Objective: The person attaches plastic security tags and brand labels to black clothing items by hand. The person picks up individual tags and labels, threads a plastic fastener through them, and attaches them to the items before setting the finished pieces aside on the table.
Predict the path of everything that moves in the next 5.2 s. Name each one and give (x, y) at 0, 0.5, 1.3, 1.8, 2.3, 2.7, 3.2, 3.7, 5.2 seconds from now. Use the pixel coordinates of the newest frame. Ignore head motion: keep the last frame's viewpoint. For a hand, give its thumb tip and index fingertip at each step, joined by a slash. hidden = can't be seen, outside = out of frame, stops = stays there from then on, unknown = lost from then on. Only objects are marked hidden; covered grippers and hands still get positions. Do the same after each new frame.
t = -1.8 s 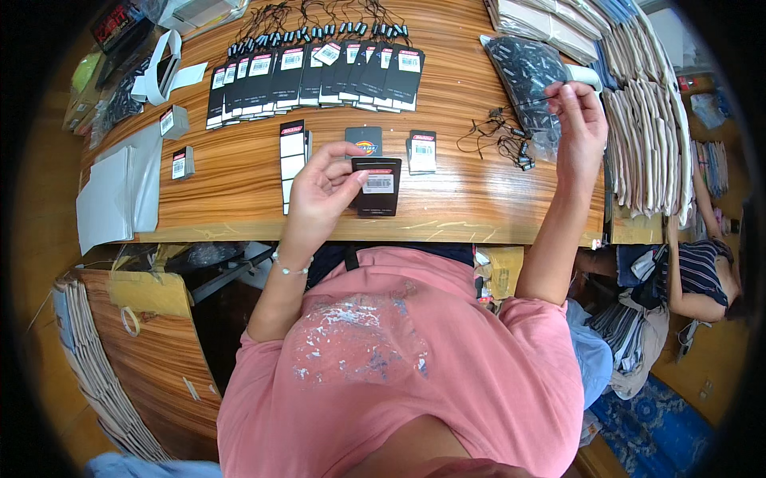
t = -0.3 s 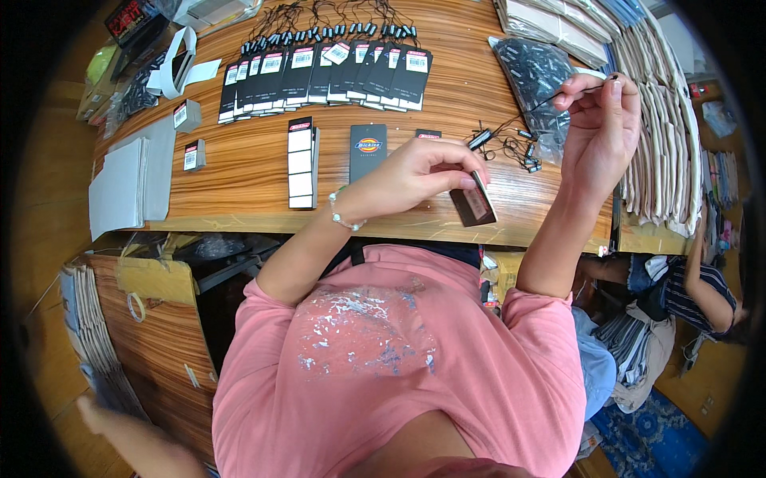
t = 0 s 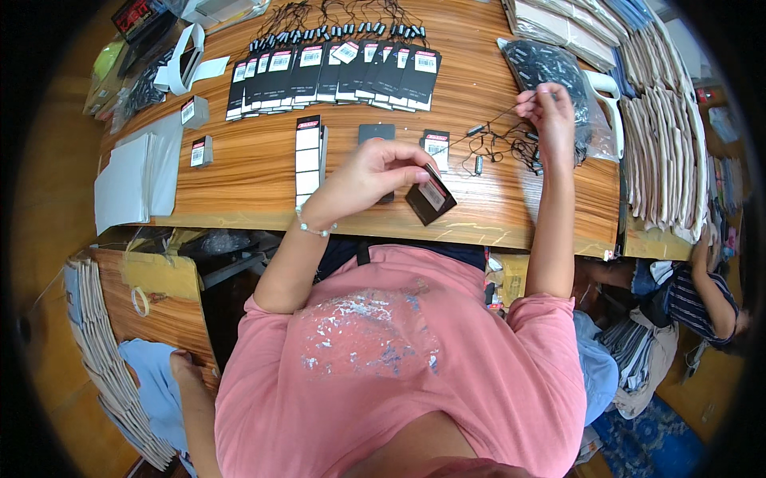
black hang tag with barcode label: (431, 196) (446, 188) (425, 148) (407, 123) (408, 131) (423, 109) (431, 113) hidden (381, 168)
black cord fastener with plastic seal: (476, 130) (476, 123) (474, 106) hidden hidden hidden hidden hidden (406, 127)
left hand: (426, 176)/(433, 173) (447, 163)/(452, 161) (418, 126)/(422, 113) (398, 112)/(397, 95) (403, 112)/(401, 99) (413, 124)/(411, 108) (411, 132)/(416, 116) (398, 144)/(413, 131) (304, 135)/(298, 118)
right hand: (543, 85)/(538, 87) (460, 126)/(447, 124) (475, 111)/(471, 112) (433, 117)/(438, 120) (427, 116)/(432, 117) (429, 109)/(427, 119) (437, 118)/(445, 96) (453, 96)/(442, 95) (411, 130)/(412, 101)

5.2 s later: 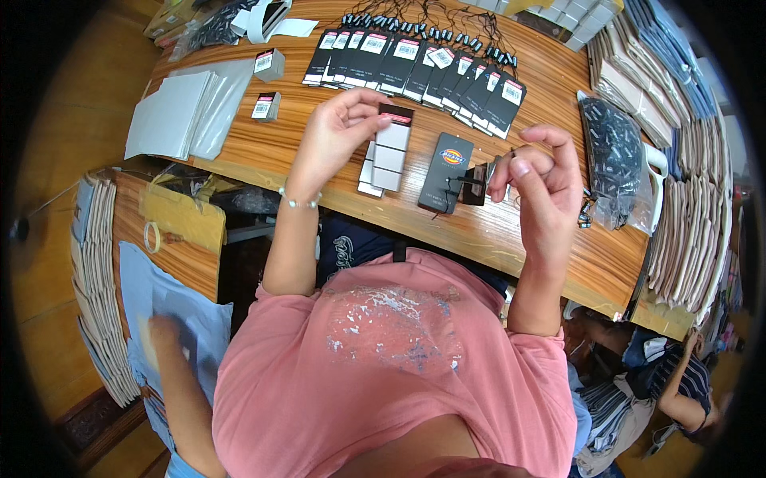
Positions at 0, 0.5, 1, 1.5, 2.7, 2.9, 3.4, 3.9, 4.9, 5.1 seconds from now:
black hang tag with barcode label: (474, 185) (479, 194) (479, 206) (470, 207) (513, 166) (510, 190) (485, 188) (492, 180) (468, 176) (466, 183)
black cord fastener with plastic seal: (509, 157) (511, 156) (513, 156) (515, 155) (543, 154) (541, 162) (484, 156) (471, 144) (489, 135) (491, 140)
long white-paneled tag: (390, 147) (480, 160) (510, 169) (525, 169) (512, 190) (510, 199) hidden hidden hidden hidden
left hand: (393, 124)/(390, 106) (469, 161)/(478, 138) (481, 174)/(491, 158) (482, 174)/(498, 161) (507, 154)/(519, 138) (509, 202)/(515, 134) (492, 172)/(487, 146) (495, 160)/(484, 142) (490, 143)/(492, 113) (491, 145)/(492, 120)
right hand: (513, 162)/(520, 135) (500, 162)/(518, 150) (509, 169)/(525, 149) (518, 161)/(523, 142) (576, 147)/(563, 138) (592, 156)/(575, 143) (627, 169)/(614, 156) (593, 166)/(585, 146) (509, 171)/(526, 154) (508, 170)/(526, 156)

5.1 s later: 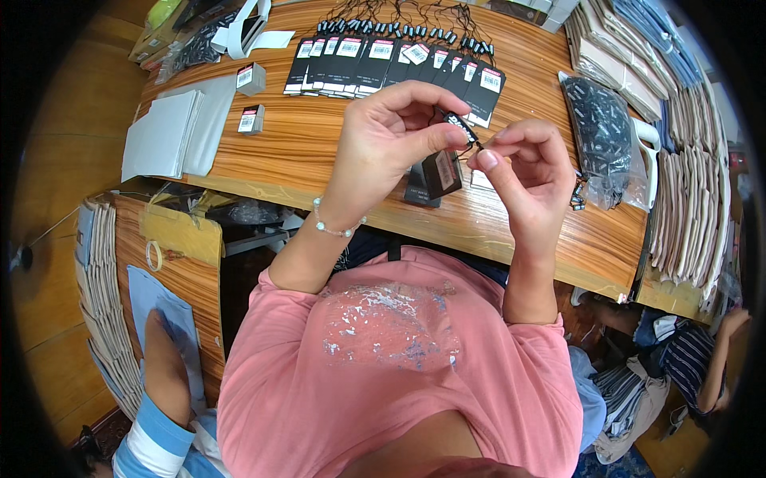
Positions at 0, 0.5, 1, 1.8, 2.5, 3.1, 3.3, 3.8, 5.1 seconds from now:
black hang tag with barcode label: (440, 173) (450, 183) (453, 191) (450, 208) (470, 197) (468, 202) (465, 203) (462, 187) (355, 63)
black cord fastener with plastic seal: (461, 128) (462, 142) (461, 156) (470, 173) (477, 166) (478, 168) (478, 170) (473, 148) (371, 19)
left hand: (460, 133)/(459, 108) (460, 145)/(463, 123) (460, 164)/(460, 139) (469, 185)/(469, 155) (475, 170)/(477, 144) (478, 170)/(484, 151) (481, 176)/(483, 153) (475, 155)/(480, 131) (359, 41)/(365, 27)
right hand: (483, 156)/(499, 140) (485, 162)/(503, 143) (482, 180)/(501, 154) (482, 198)/(488, 178) (489, 185)/(495, 168) (488, 185)/(496, 171) (489, 186)/(496, 173) (501, 169)/(504, 144) outside

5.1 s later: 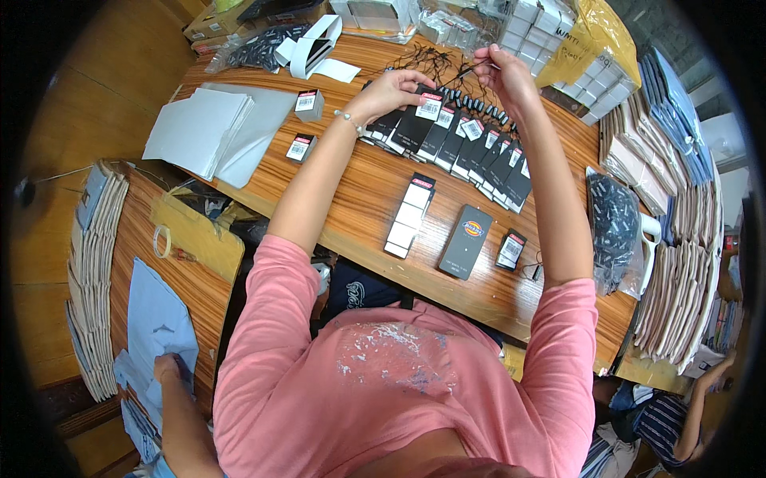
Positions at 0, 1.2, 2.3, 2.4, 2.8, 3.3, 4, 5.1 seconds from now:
left hand: (429, 104)/(436, 90) (424, 110)/(422, 89) (433, 73)/(434, 71) (433, 72)/(433, 69) (438, 62)/(440, 57) (440, 55)/(450, 47) (443, 120)/(445, 103) (469, 236)/(475, 212)
right hand: (494, 47)/(476, 56) (481, 61)/(478, 60) (561, 309)/(557, 305) (561, 309)/(557, 305) (560, 310)/(556, 306) (560, 308)/(557, 304) (562, 306)/(558, 305) (518, 255)/(521, 244)

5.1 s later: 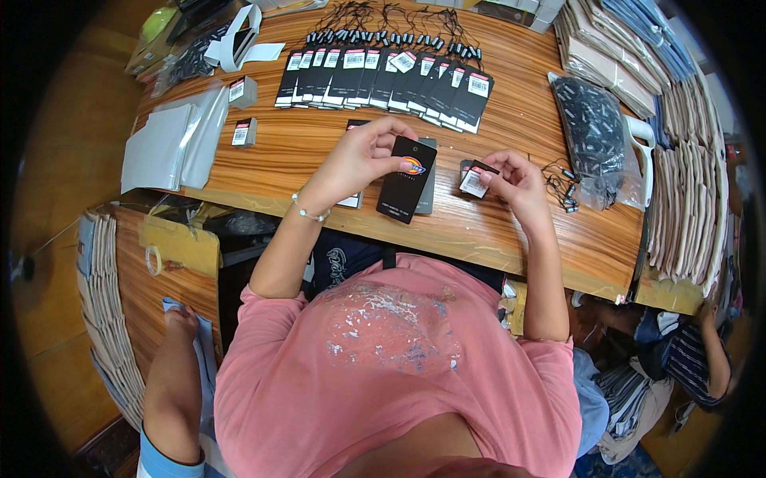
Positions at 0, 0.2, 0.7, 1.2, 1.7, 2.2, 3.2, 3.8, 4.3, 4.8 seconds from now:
black Dickies hang tag: (406, 178) (405, 180) (435, 196) (391, 161) (420, 188) (497, 231) (478, 227) (466, 230) (462, 230) (457, 230)
small barcode label: (478, 179) (471, 191) (444, 193) (386, 152) (418, 182) (500, 232) (487, 225) (474, 230) (471, 228) (465, 227)
black cord fastener with plastic seal: (514, 193) (514, 193) (514, 193) (514, 193) (514, 193) (523, 205) (530, 201) hidden hidden (496, 192)
left hand: (412, 167)/(414, 141) (409, 161)/(413, 137) (432, 191)/(429, 177) (374, 150)/(370, 132) (410, 178)/(409, 158) (501, 228)/(507, 219) (491, 217)/(497, 207) (474, 220)/(483, 211) (471, 223)/(480, 212) (467, 223)/(473, 209)
right hand: (481, 177)/(483, 164) (476, 187)/(478, 173) (460, 193)/(471, 176) (535, 198)/(537, 195) (532, 191)/(534, 190) (539, 202)/(543, 203) (542, 204)/(541, 195) (508, 207)/(493, 206) (501, 198)/(472, 193) (542, 175)/(522, 165)

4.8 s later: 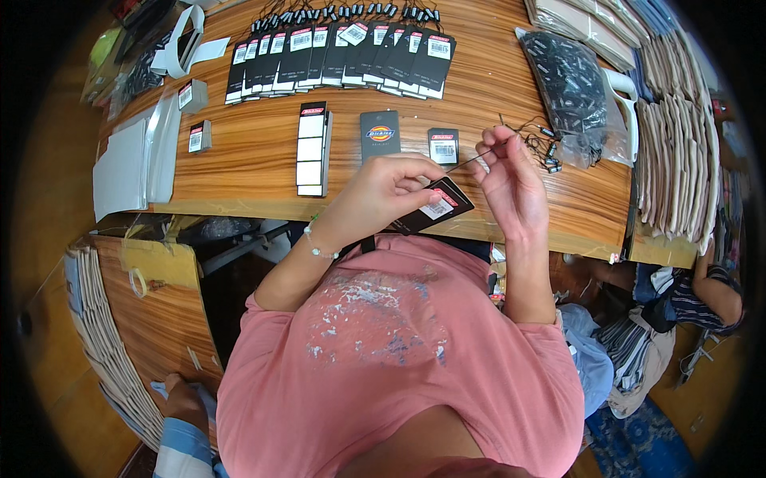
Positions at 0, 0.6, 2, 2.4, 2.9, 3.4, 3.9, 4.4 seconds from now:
black Dickies hang tag: (431, 207) (406, 137) (415, 137) (416, 137) (420, 138) (430, 141) (433, 154) (434, 158)
small barcode label: (439, 202) (408, 134) (426, 132) (427, 134) (428, 136) (435, 140) (438, 155) hidden
black cord fastener with plastic seal: (469, 161) (492, 187) (425, 194) (425, 194) (426, 195) (426, 190) (432, 207) (419, 204)
left hand: (441, 198)/(445, 182) (397, 135)/(392, 108) (407, 143)/(411, 125) (411, 145)/(414, 127) (413, 147)/(417, 130) (414, 155)/(416, 134) (422, 168)/(427, 145) (413, 173)/(428, 161)
right hand: (519, 138)/(496, 129) (500, 138)/(486, 114) (437, 143)/(442, 146) (439, 146)/(446, 151) (442, 144)/(445, 151) (431, 154)/(435, 158) (438, 162)/(455, 141) (451, 159)/(447, 154)

